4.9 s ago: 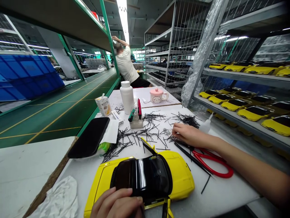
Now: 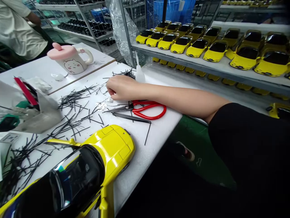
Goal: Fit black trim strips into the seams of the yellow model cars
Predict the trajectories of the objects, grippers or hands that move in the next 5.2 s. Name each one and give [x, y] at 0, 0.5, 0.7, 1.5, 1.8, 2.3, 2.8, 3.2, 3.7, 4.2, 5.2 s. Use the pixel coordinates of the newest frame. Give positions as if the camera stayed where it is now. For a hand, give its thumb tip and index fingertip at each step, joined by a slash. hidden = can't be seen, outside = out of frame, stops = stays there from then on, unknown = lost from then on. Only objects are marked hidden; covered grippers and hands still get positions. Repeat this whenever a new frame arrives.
right hand: [115, 93]/[113, 95] [116, 102]/[115, 104] [112, 104]/[113, 105] unknown

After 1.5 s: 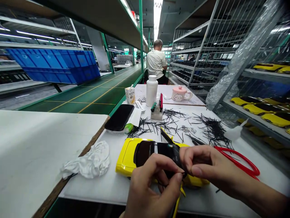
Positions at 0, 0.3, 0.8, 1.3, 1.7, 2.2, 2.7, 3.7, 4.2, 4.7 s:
yellow model car: [159, 156] [159, 156] [159, 156] [159, 156] [159, 156] [159, 156] [159, 156] [151, 158] [153, 161] [155, 160]
black trim strip: [185, 173] [186, 173] [185, 173] [185, 173] [182, 171] [183, 173] [177, 175] [160, 173] [162, 183] [163, 182]
left hand: [175, 175]/[178, 174] [178, 173]/[180, 172] [177, 175]/[180, 175] [178, 176]/[181, 179] [175, 172]/[178, 177] [174, 174]/[182, 173] [168, 173]/[175, 174] [154, 172]/[156, 174] [150, 174]/[147, 156] [153, 169]/[149, 153]
right hand: [190, 173]/[188, 177] [186, 172]/[186, 174] [185, 172]/[184, 175] [184, 172]/[184, 175] [182, 172]/[183, 175] [185, 175]/[186, 178] [193, 178]/[196, 184] [168, 173]/[162, 176] [179, 187]/[169, 189] [175, 178]/[172, 185]

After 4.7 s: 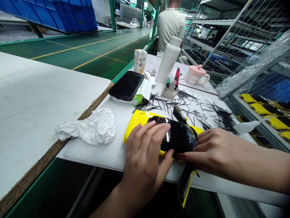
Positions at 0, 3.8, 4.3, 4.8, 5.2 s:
yellow model car: [171, 137] [171, 138] [166, 133] [170, 138] [173, 142]
red-handled scissors: hidden hidden [239, 147] [259, 154] [259, 154]
white glue squeeze bottle: [245, 127] [245, 127] [245, 127] [255, 111] [227, 117]
left hand: [167, 146]/[169, 129] [167, 148]/[167, 160] [156, 139]/[154, 152] unknown

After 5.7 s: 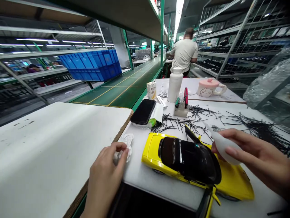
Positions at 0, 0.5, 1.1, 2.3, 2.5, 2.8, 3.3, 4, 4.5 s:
white glue squeeze bottle: [226, 148] [174, 159] [166, 161] [168, 166] [168, 166] [191, 138] [187, 145] [183, 168] [182, 166]
crumpled white tissue: [126, 147] [121, 160] [130, 178] [130, 191] [129, 193] [107, 193] [106, 159] [87, 160] [87, 160]
left hand: [127, 151]/[125, 150] [114, 160]/[109, 167] [123, 169]/[129, 167] [123, 174]/[106, 213] [124, 176]/[109, 216] [92, 181]/[75, 213] [100, 149]/[95, 160] [129, 185]/[110, 176] [127, 197]/[96, 213]
right hand: [223, 153]/[215, 140] [172, 168]/[161, 162] [164, 170]/[152, 166] [170, 172]/[155, 167] [171, 174]/[155, 168] [181, 152]/[170, 141] [187, 153]/[173, 140] [180, 176]/[163, 168] [184, 167]/[168, 174]

